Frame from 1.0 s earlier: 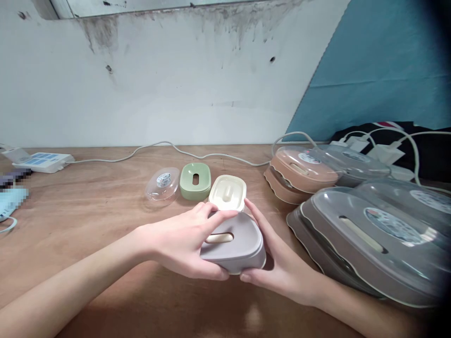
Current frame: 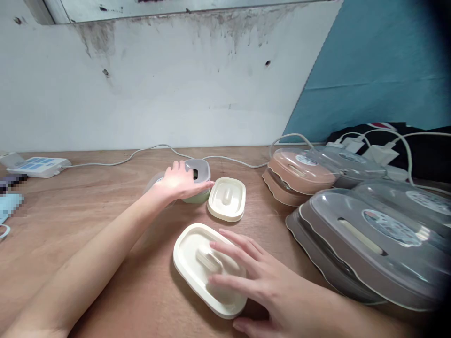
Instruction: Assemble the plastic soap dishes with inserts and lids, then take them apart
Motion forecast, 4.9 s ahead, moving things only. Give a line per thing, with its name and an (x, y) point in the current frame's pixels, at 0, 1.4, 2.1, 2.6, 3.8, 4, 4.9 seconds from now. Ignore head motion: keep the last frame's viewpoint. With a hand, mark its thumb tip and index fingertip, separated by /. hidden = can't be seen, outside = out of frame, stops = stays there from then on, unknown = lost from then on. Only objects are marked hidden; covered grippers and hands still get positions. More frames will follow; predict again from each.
cream soap dish insert: (210, 268) (225, 194) (255, 184) (259, 185) (257, 181) stops
cream soap dish insert: (227, 198) hidden (256, 200) (259, 200) hidden hidden (256, 200)
clear lid with sticker: (376, 231) (376, 231) (376, 231) (376, 231) (377, 233) (359, 235) (156, 171)
lavender slotted soap dish shell: (366, 250) (366, 250) (366, 250) (366, 250) (365, 249) (349, 248) (217, 235)
cream soap dish insert: (362, 238) (362, 238) (362, 238) (362, 238) (351, 236) (331, 229) (216, 233)
left hand: (214, 182)/(192, 171) (208, 209)/(226, 184) (257, 208)/(249, 185) (261, 207)/(249, 183) (310, 233)/(380, 199) (292, 240)/(336, 194) (168, 178)/(143, 156)
right hand: (242, 322)/(209, 284) (220, 214)/(213, 197) (215, 289)/(217, 294) (214, 291)/(218, 294) (214, 294)/(214, 293) (217, 302)/(215, 300) (226, 259)/(220, 232)

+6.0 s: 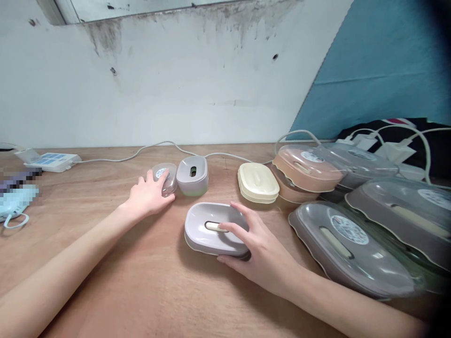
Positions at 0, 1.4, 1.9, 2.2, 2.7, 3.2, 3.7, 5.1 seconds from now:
lavender slotted soap dish shell: (217, 228) (193, 164) (193, 166) (194, 162) (197, 166) (193, 165) stops
cream soap dish insert: (216, 226) (211, 240) (210, 239) (210, 239) (210, 239) (209, 238) (209, 238) (230, 217)
left hand: (174, 192)/(167, 170) (203, 168)/(189, 170) (204, 179)/(190, 177) (207, 176)/(192, 173) (210, 182)/(197, 175) (201, 182)/(193, 178) (202, 188)/(193, 179) (243, 249)/(233, 219)
right hand: (225, 255)/(218, 230) (230, 271)/(211, 233) (227, 269)/(211, 231) (228, 270)/(211, 233) (228, 270)/(211, 232) (226, 270)/(211, 232) (227, 268)/(211, 232) (237, 247)/(240, 215)

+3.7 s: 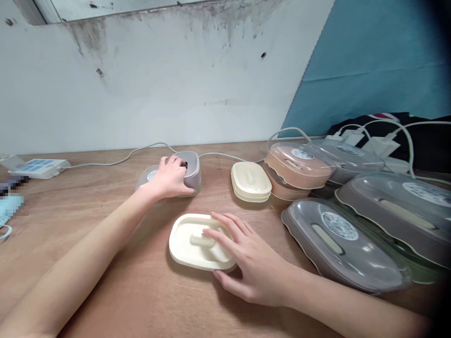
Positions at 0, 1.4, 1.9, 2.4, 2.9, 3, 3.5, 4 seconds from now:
cream soap dish insert: (202, 241) (222, 218) (219, 205) (231, 183) (252, 174) stops
clear lid with sticker: (342, 231) (342, 231) (342, 231) (342, 231) (342, 231) (342, 231) (351, 239) (241, 249)
lavender slotted soap dish shell: (335, 244) (335, 244) (335, 244) (335, 244) (335, 244) (335, 244) (346, 254) (239, 259)
left hand: (194, 190)/(186, 181) (236, 251)/(226, 220) (222, 230)/(216, 220) (233, 204)/(227, 206) (258, 191)/(253, 187) (257, 191)/(252, 188) (343, 277)/(365, 236) (218, 286)/(251, 245)
right hand: (220, 272)/(203, 235) (230, 248)/(233, 216) (241, 231)/(240, 200) (223, 254)/(217, 226) (220, 258)/(211, 231) (220, 258)/(211, 232) (214, 283)/(205, 257) unknown

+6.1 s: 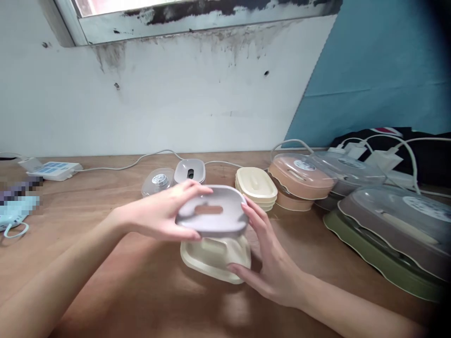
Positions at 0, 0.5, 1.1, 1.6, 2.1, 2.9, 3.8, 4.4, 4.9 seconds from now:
lavender slotted soap dish shell: (211, 211) (191, 166) stops
cream soap dish insert: (216, 254) (215, 250) (218, 243) (255, 180) stops
clear lid with sticker: (303, 167) (303, 167) (303, 167) (303, 167) (300, 166) (261, 158) (156, 203) (149, 237) (145, 243)
pink slotted soap dish shell: (300, 178) (300, 178) (300, 178) (300, 178) (297, 179) (258, 174) (232, 254) (228, 247) (223, 205)
cream soap dish insert: hidden hidden hidden hidden hidden hidden (230, 251) (225, 261) (228, 255)
left hand: (201, 236)/(214, 193) (205, 165)/(185, 166) (205, 173)/(185, 167) (190, 160)/(175, 155) (200, 169)/(184, 153) (217, 188)/(214, 148) (156, 231)/(149, 196) (168, 260)/(155, 218) (213, 223)/(221, 187)
right hand: (232, 262)/(240, 209) (225, 288)/(208, 251) (226, 276)/(211, 239) (244, 188)/(257, 183) (276, 167)/(290, 160) (262, 194)/(269, 151) (251, 297)/(230, 243) (242, 277)/(228, 247) (252, 261)/(257, 204)

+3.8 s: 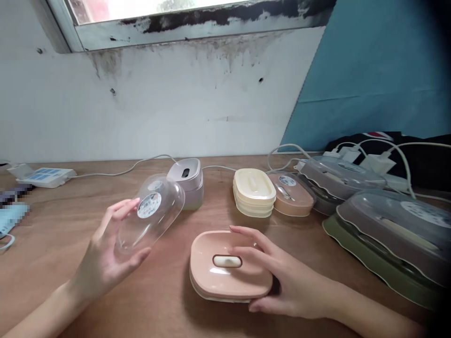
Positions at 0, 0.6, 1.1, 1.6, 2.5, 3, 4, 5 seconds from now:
clear lid with sticker: (149, 213) (141, 251) (131, 253) stops
pink slotted soap dish shell: (230, 265) (226, 257) (220, 213) (185, 164) (186, 168) stops
cream soap dish insert: (228, 262) (223, 271) (225, 266) (222, 261) (227, 241) (238, 217) (253, 179) (253, 179)
clear lid with sticker: (290, 186) (290, 186) (290, 186) (290, 186) (290, 186) (290, 186) (290, 188) (235, 258)
pink slotted soap dish shell: (290, 196) (290, 196) (290, 196) (290, 196) (290, 196) (290, 196) (287, 200) (234, 275)
left hand: (149, 243)/(142, 205) (162, 273)/(149, 228) (210, 233)/(218, 194) (199, 161)/(177, 163) (202, 185)/(190, 173) (226, 294)/(223, 236) unknown
right hand: (252, 312)/(227, 253) (241, 290)/(225, 257) (251, 272)/(255, 211) (249, 303)/(228, 277) (240, 270)/(227, 250) (260, 246)/(257, 249) (284, 211)/(288, 192) (258, 306)/(254, 222)

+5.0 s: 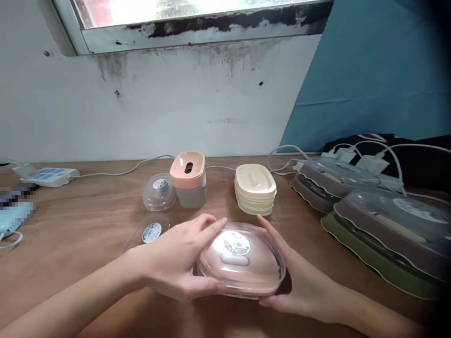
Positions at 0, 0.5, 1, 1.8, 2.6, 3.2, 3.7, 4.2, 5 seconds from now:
clear lid with sticker: (240, 252) (153, 183) (159, 186) stops
pink slotted soap dish shell: (240, 267) (239, 259) (239, 258) (246, 261) (228, 224) (227, 205) (226, 195) stops
cream soap dish insert: (235, 261) (236, 255) (237, 254) (247, 275) (253, 278) (283, 289) (315, 240) (300, 208) (294, 201)
left hand: (218, 284)/(230, 219) (158, 187)/(138, 172) (171, 195)/(150, 181) (240, 296)/(249, 262) (232, 267)/(235, 239) (223, 218)/(228, 220) (223, 215)/(234, 211) (216, 228)/(228, 223) (224, 230)/(225, 224)
right hand: (262, 297)/(256, 218) (259, 295)/(245, 233) (257, 295)/(242, 246) (262, 293)/(239, 266) (261, 269)/(250, 241) (319, 337)/(300, 307) (317, 270)/(315, 250) (298, 227)/(296, 217) (317, 220)/(300, 219)

